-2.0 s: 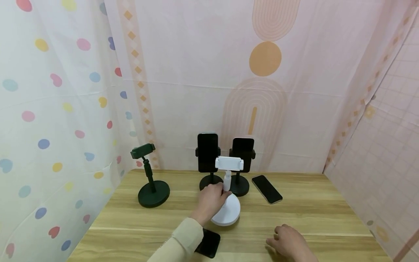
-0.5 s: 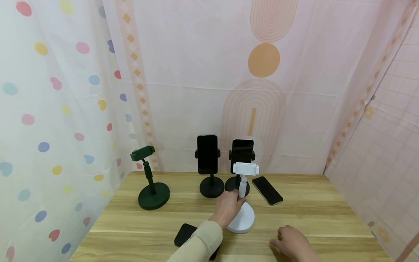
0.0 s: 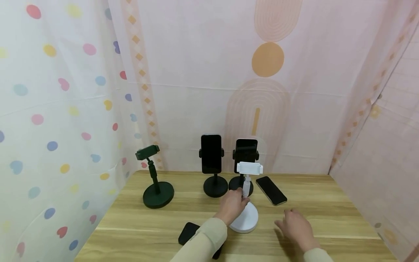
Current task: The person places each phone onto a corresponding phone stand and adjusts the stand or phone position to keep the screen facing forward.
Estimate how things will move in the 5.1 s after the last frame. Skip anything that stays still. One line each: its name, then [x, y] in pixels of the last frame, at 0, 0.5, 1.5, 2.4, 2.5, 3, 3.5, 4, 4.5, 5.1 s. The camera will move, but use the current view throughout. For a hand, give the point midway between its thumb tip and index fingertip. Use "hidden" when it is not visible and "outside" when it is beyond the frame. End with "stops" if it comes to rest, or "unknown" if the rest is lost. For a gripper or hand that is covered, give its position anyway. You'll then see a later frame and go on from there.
silver-edged smartphone: [271, 190] [271, 190] [270, 189] [270, 189] [269, 189] [270, 190] [271, 193] [272, 193] [273, 194] [275, 198]
right hand: [269, 216] [269, 205] [265, 196] [263, 196] [262, 196] [263, 198] [264, 201] [265, 202] [265, 203] [267, 207]

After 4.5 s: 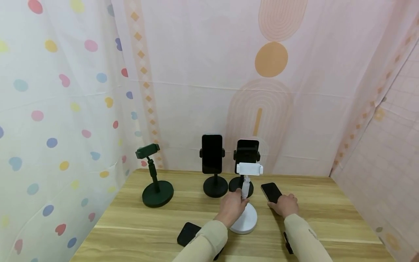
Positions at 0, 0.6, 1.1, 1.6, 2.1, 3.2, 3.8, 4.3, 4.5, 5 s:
left hand: [235, 197] [235, 198] [235, 197] [235, 197] [235, 197] [234, 197] [235, 200] [231, 185] [229, 176] [236, 169]

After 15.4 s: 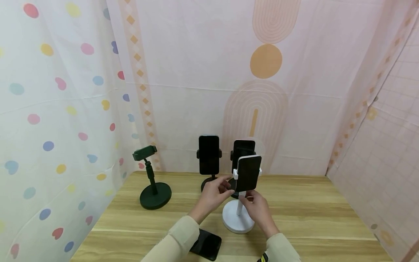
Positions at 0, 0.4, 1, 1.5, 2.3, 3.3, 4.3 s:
left hand: [223, 182] [219, 185] [216, 186] [214, 186] [206, 191] [183, 216] [154, 215]
right hand: [232, 194] [230, 194] [230, 195] [231, 195] [233, 199] [242, 229] [247, 225]

